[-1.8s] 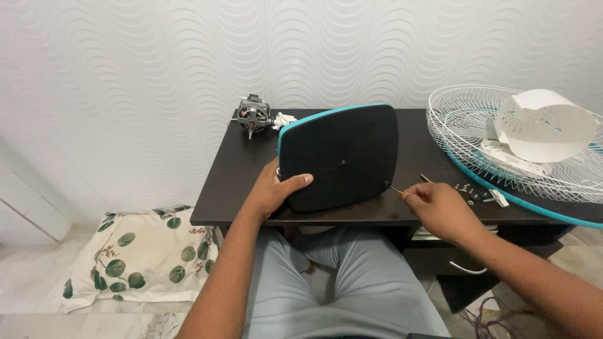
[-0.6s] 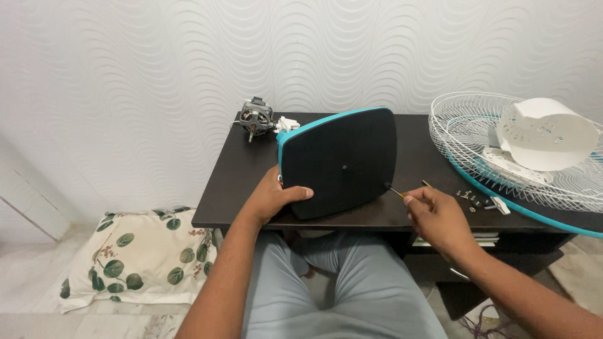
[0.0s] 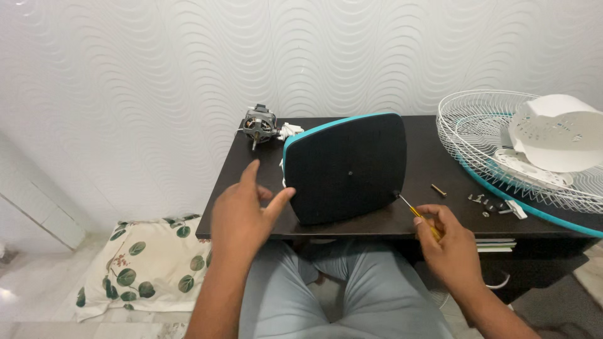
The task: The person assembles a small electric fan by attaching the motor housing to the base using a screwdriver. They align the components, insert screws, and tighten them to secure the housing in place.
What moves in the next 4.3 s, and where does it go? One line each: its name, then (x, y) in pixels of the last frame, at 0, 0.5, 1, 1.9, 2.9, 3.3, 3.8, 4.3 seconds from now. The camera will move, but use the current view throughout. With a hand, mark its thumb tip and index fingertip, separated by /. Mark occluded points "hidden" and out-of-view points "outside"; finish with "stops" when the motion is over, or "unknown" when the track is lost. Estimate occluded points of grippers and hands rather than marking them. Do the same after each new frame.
teal fan base with black underside: (346, 169) (346, 169) (346, 169) (347, 185) (345, 175) stops
yellow-handled screwdriver: (420, 218) (419, 223) (421, 210) (417, 220) (415, 220) (415, 219) (406, 214) (404, 215)
left hand: (293, 193)/(255, 159) (249, 223)/(220, 179) (212, 314)/(212, 236) (402, 154)/(393, 112) (376, 157)/(359, 130) (377, 155)/(360, 129) (376, 157)/(363, 127) (377, 159)/(364, 132)
right hand: (419, 220)/(421, 211) (415, 224)/(419, 214) (422, 216)/(424, 214) (415, 226)/(418, 213) (412, 226)/(415, 213) (412, 226)/(414, 213) (406, 226)/(408, 211) (406, 220)/(405, 213)

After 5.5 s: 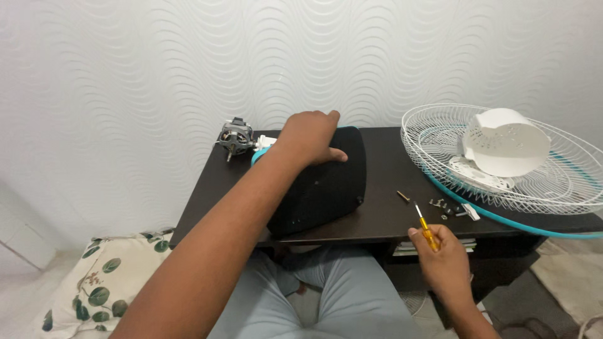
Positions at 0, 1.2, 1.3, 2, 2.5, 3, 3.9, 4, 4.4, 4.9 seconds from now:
teal fan base with black underside: (315, 180) (310, 178) (310, 178) (311, 175) (308, 175) (307, 174) (321, 170) stops
yellow-handled screwdriver: (426, 229) (440, 208) (439, 207) (381, 200) (377, 197) (383, 194) (382, 202) (382, 201) (377, 200) (313, 220)
small black rubber foot with screw: hidden hidden hidden (366, 194) (357, 197) (364, 199) (363, 204) (365, 203) (359, 205) (339, 209)
left hand: (343, 161)/(327, 128) (237, 200)/(222, 187) (238, 200)/(223, 187) (249, 198)/(245, 185) (256, 199)/(260, 188) (269, 204)/(270, 195) (289, 204)/(287, 196) (289, 205)/(286, 198) (288, 204)/(285, 195) (283, 209)/(286, 194)
right hand: (412, 231)/(420, 237) (449, 214)/(444, 205) (447, 214)/(442, 204) (373, 198)/(368, 198) (365, 195)/(358, 195) (372, 195)/(361, 197) (372, 200)/(361, 200) (373, 200)/(362, 201) (367, 202)/(359, 202) (308, 226)/(308, 219)

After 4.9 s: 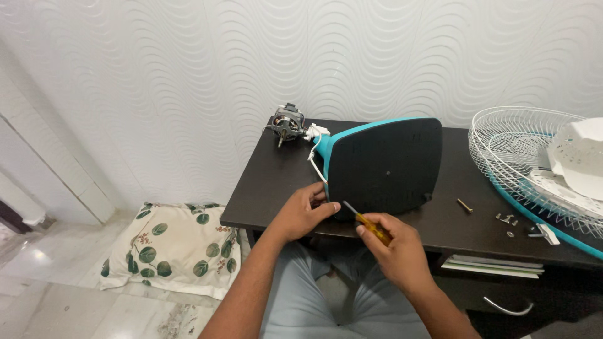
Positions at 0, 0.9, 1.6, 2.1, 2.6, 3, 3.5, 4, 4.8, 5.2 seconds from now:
yellow-handled screwdriver: (367, 223) (363, 217) (368, 215) (368, 213) (382, 236) (382, 238) (381, 237) (379, 237) (383, 240) (377, 234)
small black rubber foot with screw: (395, 216) (353, 220) stops
left hand: (337, 208)/(340, 192) (340, 212)/(344, 196) (341, 216)/(343, 199) (346, 225)/(343, 195) stops
right hand: (361, 229)/(362, 222) (357, 224)/(356, 222) (354, 223)/(358, 220) (357, 221)/(359, 218) (386, 239)/(386, 233) (379, 244)/(382, 230) (380, 245)/(381, 232) (377, 249)/(378, 232) (387, 246)/(392, 238) (382, 236)/(386, 238)

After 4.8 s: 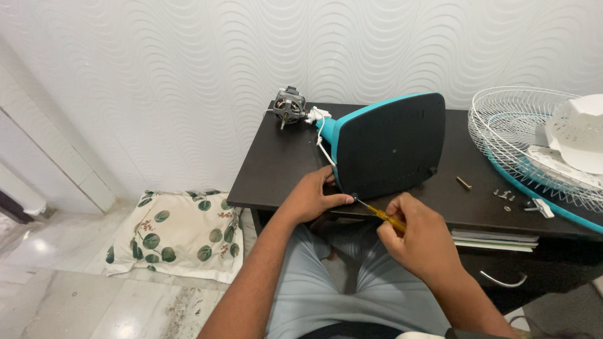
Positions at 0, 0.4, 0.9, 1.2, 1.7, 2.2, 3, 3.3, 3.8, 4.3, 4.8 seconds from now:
yellow-handled screwdriver: (384, 217) (378, 211) (376, 212) (380, 212) (377, 210) (377, 213) (373, 214) (378, 217) (374, 217) (370, 215) (369, 217)
right hand: (389, 222)/(393, 215) (384, 213)/(387, 216) (384, 210)/(390, 220) (394, 214)/(395, 213) (384, 212)/(390, 221) (377, 223)/(383, 214) (375, 220)/(381, 216) (375, 226)/(380, 213) (376, 227)/(378, 212) (376, 214)/(367, 218) (372, 228)/(373, 218)

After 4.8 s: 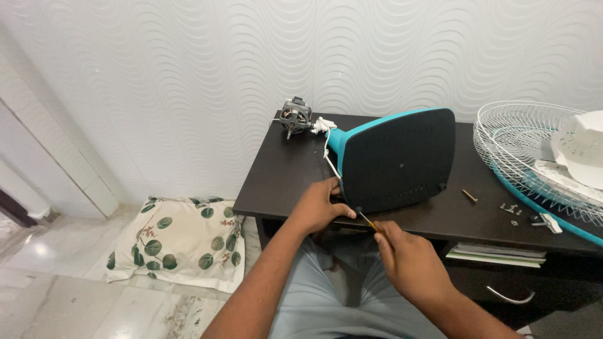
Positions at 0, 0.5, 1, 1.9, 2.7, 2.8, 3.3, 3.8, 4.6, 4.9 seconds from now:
left hand: (353, 216)/(351, 186) (353, 215)/(349, 189) (353, 215)/(349, 189) (352, 215)/(349, 188) (351, 215)/(349, 189) (352, 215)/(348, 189) (351, 213)/(345, 190) (361, 208)/(350, 189) (369, 187)/(348, 185) (370, 188)/(347, 186)
right hand: (377, 238)/(378, 228) (383, 236)/(388, 227) (379, 230)/(381, 224) (384, 247)/(372, 216) (378, 223)/(378, 222) (380, 232)/(386, 222) (378, 228)/(375, 218) (382, 232)/(386, 223) (374, 234)/(378, 230) (381, 245)/(378, 217)

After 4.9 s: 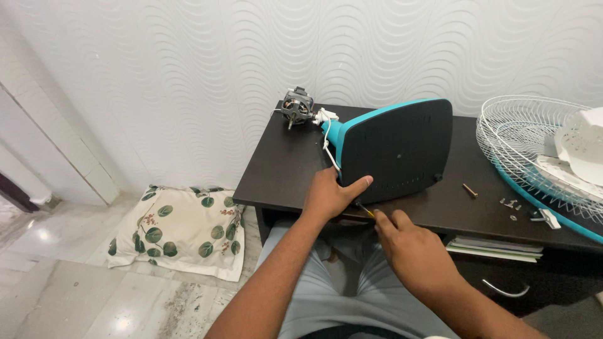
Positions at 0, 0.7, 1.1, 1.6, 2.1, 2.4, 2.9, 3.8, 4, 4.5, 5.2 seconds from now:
teal fan base with black underside: (394, 152) (390, 150) (388, 149) (388, 148) (387, 146) (388, 150) (388, 147) (385, 150) (386, 154) (371, 153) (373, 154)
yellow-handled screwdriver: (373, 217) (375, 210) (366, 212) (381, 215) (368, 207) (371, 207) (369, 208) (363, 209) (366, 215) (476, 233) (452, 186)
left hand: (370, 180)/(347, 178) (367, 178)/(348, 175) (367, 178)/(347, 173) (367, 177)/(347, 173) (367, 175)/(348, 172) (367, 176)/(346, 173) (367, 176)/(346, 175) (363, 178)/(345, 171) (362, 180)/(347, 172) (342, 172)/(328, 162) (341, 175)/(328, 166)
right hand: (380, 237)/(378, 209) (380, 214)/(380, 211) (372, 226)/(371, 210) (377, 218)/(382, 207) (373, 222)/(374, 211) (377, 204)/(372, 207) (382, 230)/(373, 208) (371, 208)/(365, 208) (375, 216)/(365, 216) (463, 250)/(465, 228) (459, 191)/(469, 185)

